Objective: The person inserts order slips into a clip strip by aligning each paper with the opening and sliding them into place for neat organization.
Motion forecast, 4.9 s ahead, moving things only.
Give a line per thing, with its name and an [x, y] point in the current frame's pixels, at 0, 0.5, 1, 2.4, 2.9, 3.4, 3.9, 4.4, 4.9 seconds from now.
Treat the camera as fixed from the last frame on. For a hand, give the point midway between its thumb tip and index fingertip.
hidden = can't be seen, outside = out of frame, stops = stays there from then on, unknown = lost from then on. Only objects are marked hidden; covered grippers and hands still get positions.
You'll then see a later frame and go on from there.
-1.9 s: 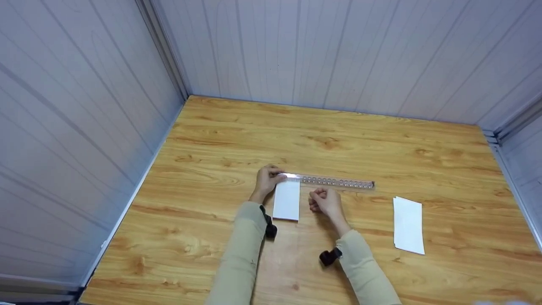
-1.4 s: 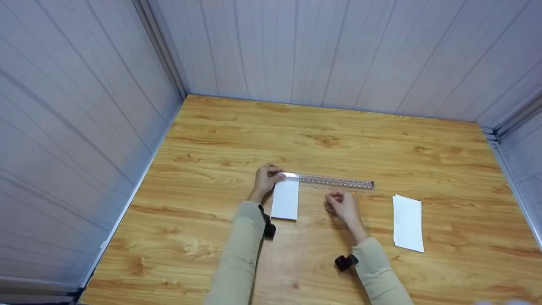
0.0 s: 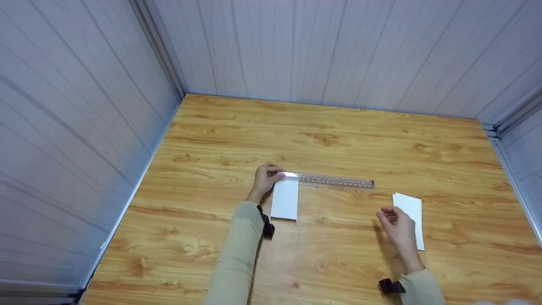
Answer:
right hand: [377, 210] [394, 213] [406, 211] [408, 214] [409, 213] [412, 214] [419, 214] [422, 215] [425, 214]

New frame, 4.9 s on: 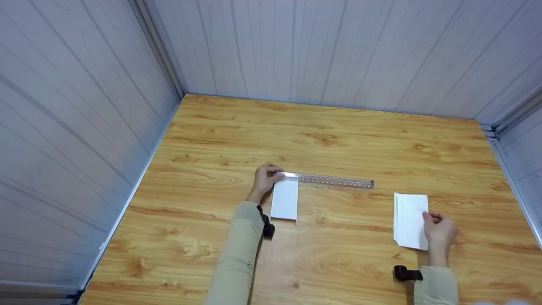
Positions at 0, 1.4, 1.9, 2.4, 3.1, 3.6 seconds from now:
white paper order slip: [412, 221] [387, 214] [381, 211] [377, 211] [371, 209] [368, 206]
right hand: [425, 214] [395, 204] [389, 201] [385, 201] [378, 199] [374, 198]

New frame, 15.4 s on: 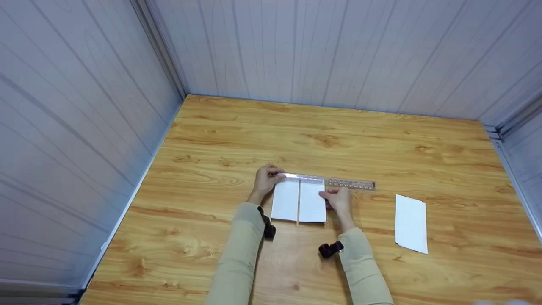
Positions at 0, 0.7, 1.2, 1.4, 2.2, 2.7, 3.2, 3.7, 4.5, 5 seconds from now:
right hand: [319, 192] [319, 191] [324, 194] [330, 195] [364, 199] [389, 204] [408, 207] [419, 211] [415, 219] [417, 219]

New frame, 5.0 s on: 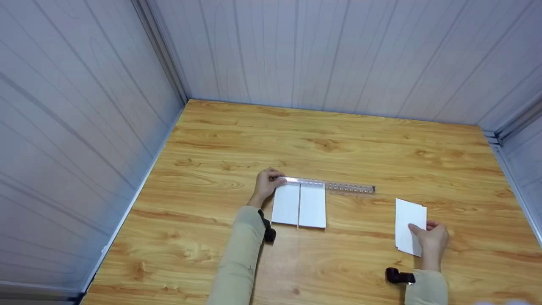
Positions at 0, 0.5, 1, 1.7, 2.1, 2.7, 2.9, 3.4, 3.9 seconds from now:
white paper order slip: [410, 227] [410, 227] [411, 227] [411, 227] [411, 227] [406, 225] [402, 223] [394, 221] [390, 219]
right hand: [416, 223] [417, 223] [418, 223] [423, 223] [425, 222] [418, 219] [414, 218] [405, 215] [401, 212]

